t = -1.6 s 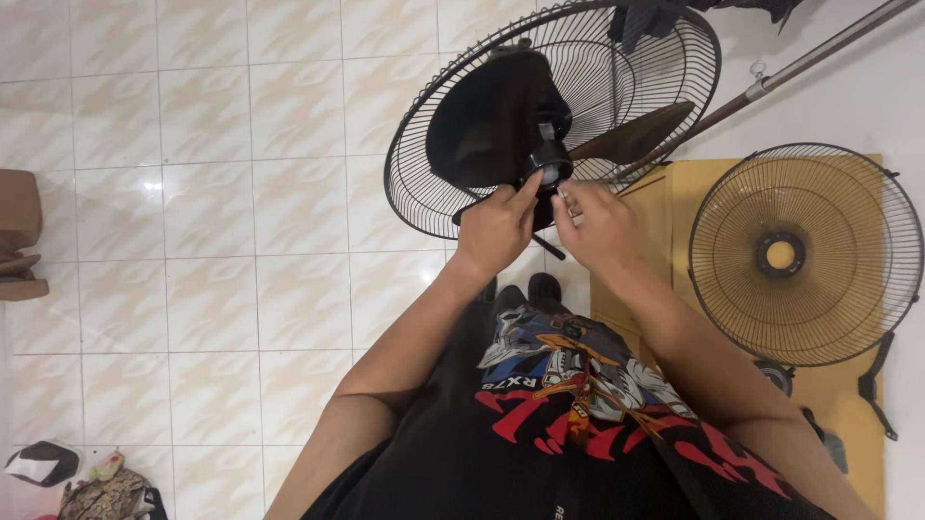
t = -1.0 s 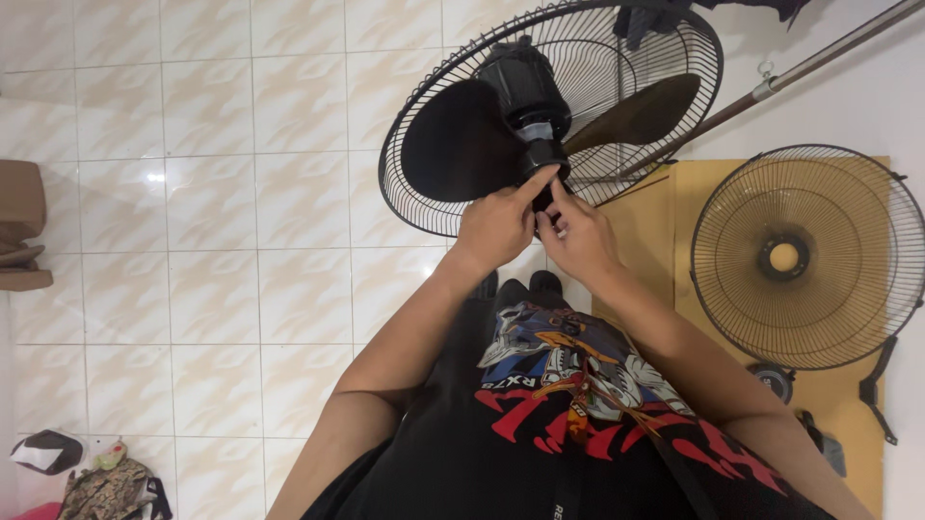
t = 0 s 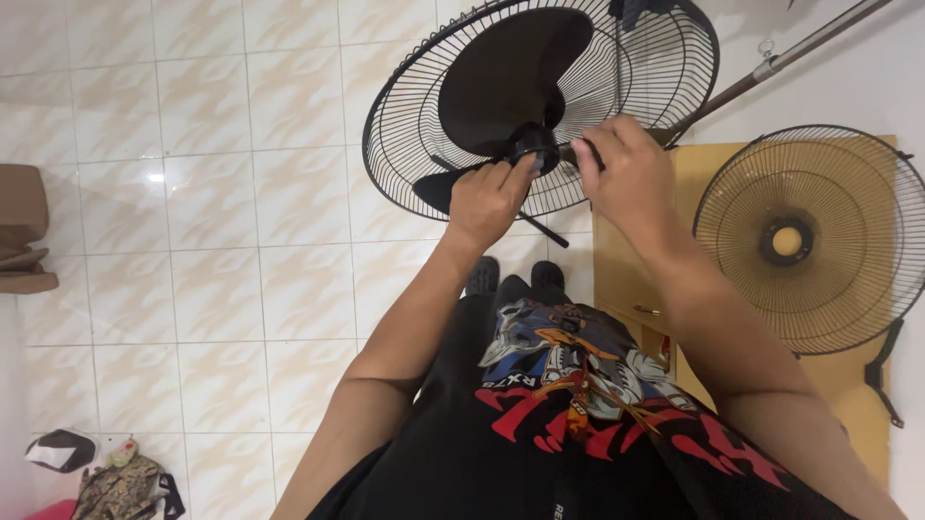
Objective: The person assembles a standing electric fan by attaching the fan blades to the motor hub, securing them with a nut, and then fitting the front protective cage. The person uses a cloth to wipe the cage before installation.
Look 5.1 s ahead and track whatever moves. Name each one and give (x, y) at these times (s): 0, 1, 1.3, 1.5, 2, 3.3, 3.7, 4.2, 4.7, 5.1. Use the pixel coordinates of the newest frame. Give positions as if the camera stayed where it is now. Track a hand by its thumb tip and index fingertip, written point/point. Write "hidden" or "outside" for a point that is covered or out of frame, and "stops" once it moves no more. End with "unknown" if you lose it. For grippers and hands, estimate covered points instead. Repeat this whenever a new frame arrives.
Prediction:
black three-blade fan propeller: (532, 147) (539, 154) (424, 73) stops
round black wire front fan cage: (807, 240) (807, 240) (807, 240) (807, 240) (807, 240) (694, 151) (699, 161) (666, 169) (661, 163) (670, 135)
left hand: (533, 174)/(531, 153) (539, 204)/(544, 181) (559, 260)/(579, 221) (563, 260)/(585, 220) (583, 266)/(600, 226) (585, 275)/(596, 242) (560, 210)/(539, 189) (540, 203)/(518, 176) (546, 200)/(522, 180) (558, 190)/(553, 161)
right hand: (578, 143)/(585, 134) (558, 193)/(567, 169) (579, 237)/(598, 206) (603, 260)/(621, 236) (650, 273)/(662, 258) (656, 269)/(647, 276) (644, 273)/(635, 285) (624, 290)/(617, 303) (626, 288)/(617, 300) (607, 281)/(599, 283)

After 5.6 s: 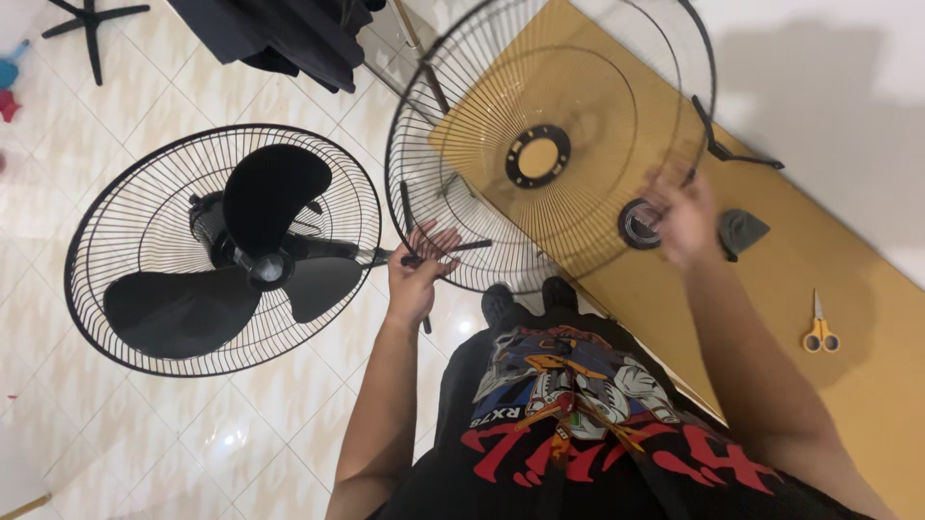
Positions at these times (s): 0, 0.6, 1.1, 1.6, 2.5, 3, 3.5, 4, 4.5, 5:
round black wire front fan cage: (548, 140) (554, 167) (527, 220) (524, 232) (539, 172) (568, 192) (564, 214) (559, 197) (481, 180) (440, 183)
gray, black and yellow cloth: (739, 231) (739, 231) (739, 231) (739, 231) (739, 231) (739, 231) (739, 231) (739, 231) (739, 231) (715, 238)
left hand: (440, 263)/(435, 221) (423, 206)/(398, 177) (406, 173)/(402, 189) (389, 171)/(401, 194) (463, 256)/(427, 214) (517, 282)/(502, 241) (535, 306)/(529, 272) (549, 311)/(517, 233) (410, 190)/(469, 171) (356, 201)/(429, 159)
right hand: (665, 181)/(668, 168) (697, 155)/(676, 172) (658, 213)/(641, 220) (646, 228)/(630, 234) (676, 126)/(674, 92) (698, 140)/(690, 117) (672, 141)/(688, 135) (625, 198)/(598, 172) (517, 335)/(493, 301) (689, 247)/(701, 221)

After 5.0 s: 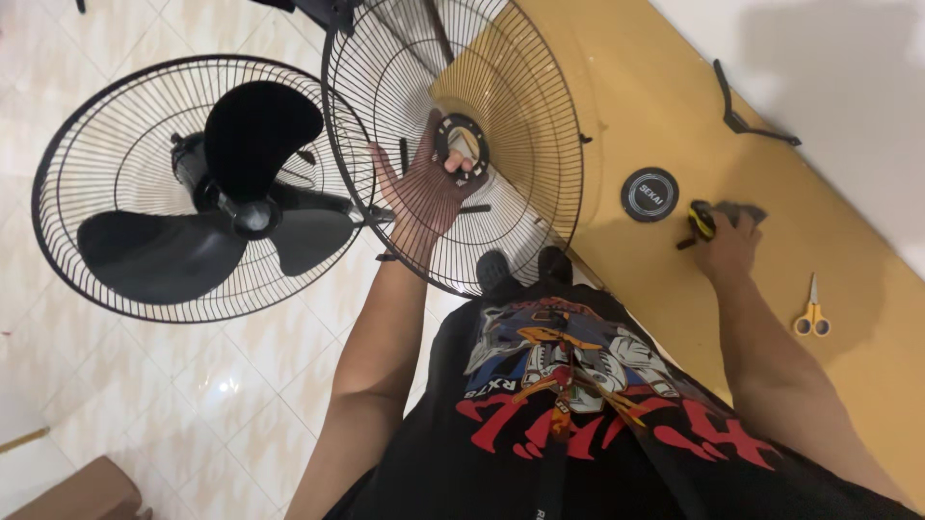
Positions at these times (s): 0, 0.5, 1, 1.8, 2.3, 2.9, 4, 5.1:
round black wire front fan cage: (452, 142) (481, 134) (489, 142) (488, 151) (514, 253) (485, 249) (509, 235) (498, 241)
gray, black and yellow cloth: (721, 220) (575, 177) (525, 255) (561, 234) (622, 180) (540, 249) (605, 200) (515, 266)
left hand: (363, 153)/(441, 115) (400, 144)/(464, 101) (492, 173)/(434, 123) (490, 203)/(451, 167) (506, 205)/(471, 216) (479, 211)/(441, 236) (443, 195)/(421, 226) (494, 208)/(470, 230)
right hand: (694, 228)/(708, 203) (576, 191)/(578, 163) (564, 193)/(542, 195) (570, 218)/(571, 197) (653, 138)/(635, 129) (558, 219)/(554, 195) (651, 152)/(630, 151) (538, 215)/(542, 204)

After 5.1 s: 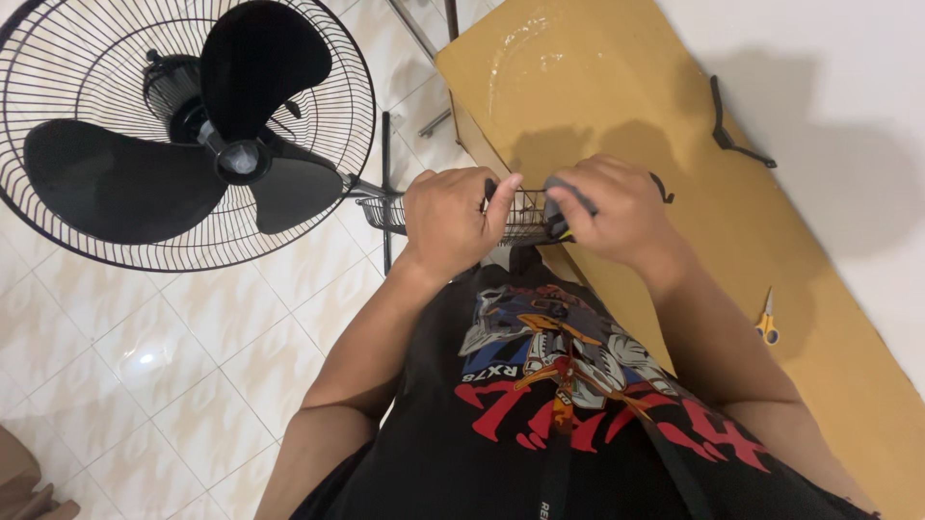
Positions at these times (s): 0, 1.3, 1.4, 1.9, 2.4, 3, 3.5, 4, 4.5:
gray, black and yellow cloth: (567, 207) (599, 196) (587, 202) (704, 147) (587, 229) (577, 221) (587, 214) (612, 204) (563, 219)
left hand: (521, 180)/(493, 200) (459, 143)/(449, 142) (507, 176)/(499, 163) (486, 163)/(464, 201) (563, 218)/(536, 219) (524, 176)/(499, 206) (504, 173)/(481, 206) (457, 158)/(445, 195) (540, 197)/(515, 212)
right hand: (558, 197)/(563, 188) (583, 179)/(591, 182) (575, 188)/(582, 187) (756, 122)/(725, 127) (574, 230)/(585, 220) (569, 205)/(573, 199) (570, 208)/(577, 207) (606, 202)/(617, 191) (549, 210)/(562, 212)

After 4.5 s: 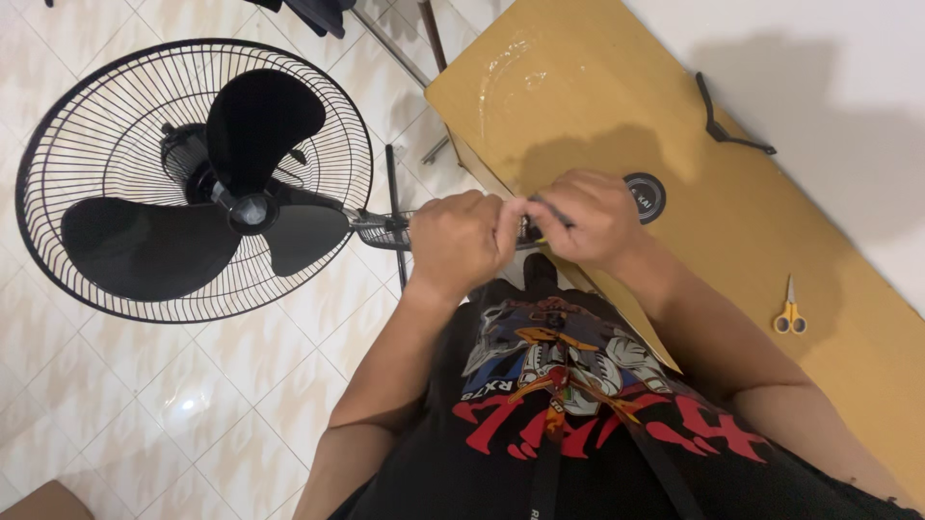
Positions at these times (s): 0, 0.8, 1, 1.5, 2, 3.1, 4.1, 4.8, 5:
round black wire front fan cage: (503, 231) (506, 233) (510, 233) (521, 218) (511, 214) (511, 224) (509, 227) (506, 203) (499, 192)
gray, black and yellow cloth: (546, 215) (575, 204) (592, 186) (582, 194) (595, 187) (570, 215) (671, 139) stops
left hand: (518, 198)/(495, 215) (554, 211)/(529, 220) (558, 195)/(522, 214) (528, 176)/(478, 210) (460, 146)/(432, 176) (556, 190)/(530, 210) (520, 176)/(498, 205) (419, 139)/(415, 180) (349, 137)/(359, 194)
right hand: (531, 208)/(544, 208) (570, 183)/(577, 195) (622, 133)/(617, 175) (562, 185)/(572, 185) (570, 176)/(578, 180) (583, 178)/(583, 195) (529, 214)/(527, 190) (609, 159)/(600, 150) (664, 137)/(633, 147)

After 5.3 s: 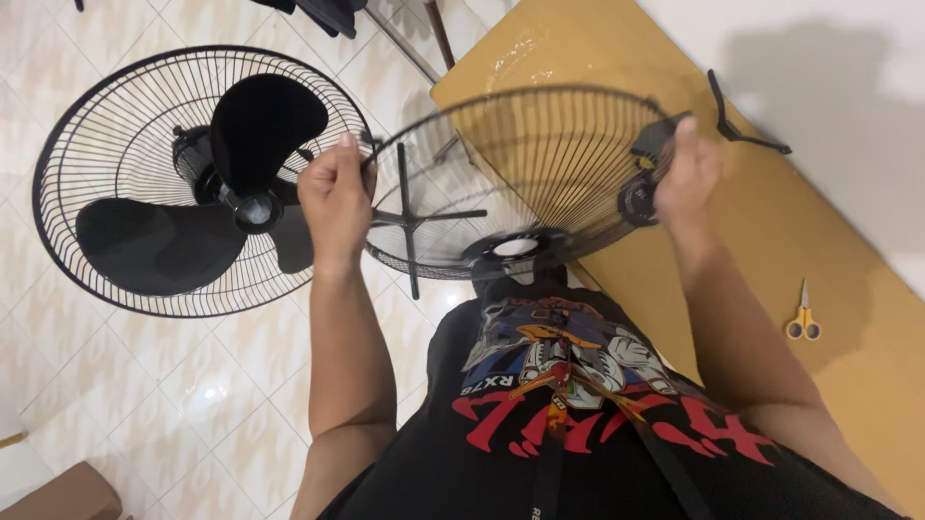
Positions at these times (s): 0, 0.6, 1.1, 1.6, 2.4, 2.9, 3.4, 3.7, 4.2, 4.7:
round black wire front fan cage: (517, 182) (569, 92) (577, 91) (574, 92) (564, 64) (538, 103) (514, 109) (549, 138) (518, 169) (504, 227)
left hand: (347, 134)/(364, 170) (609, 253)/(625, 199) (554, 165)/(549, 108) (549, 167)/(540, 137) (594, 189)/(557, 153) (565, 194)/(509, 164) (538, 166)/(492, 159) (591, 213)/(551, 198) (489, 250)/(473, 237) (407, 267)/(386, 269)
right hand: (691, 122)/(667, 162) (745, 123)/(711, 170) (734, 149)/(699, 191) (739, 144)/(697, 184) (647, 152)/(594, 144) (726, 69)/(692, 114) (652, 119)/(630, 95) (676, 67)/(654, 81) (584, 68)/(600, 85) (563, 93)/(581, 112)

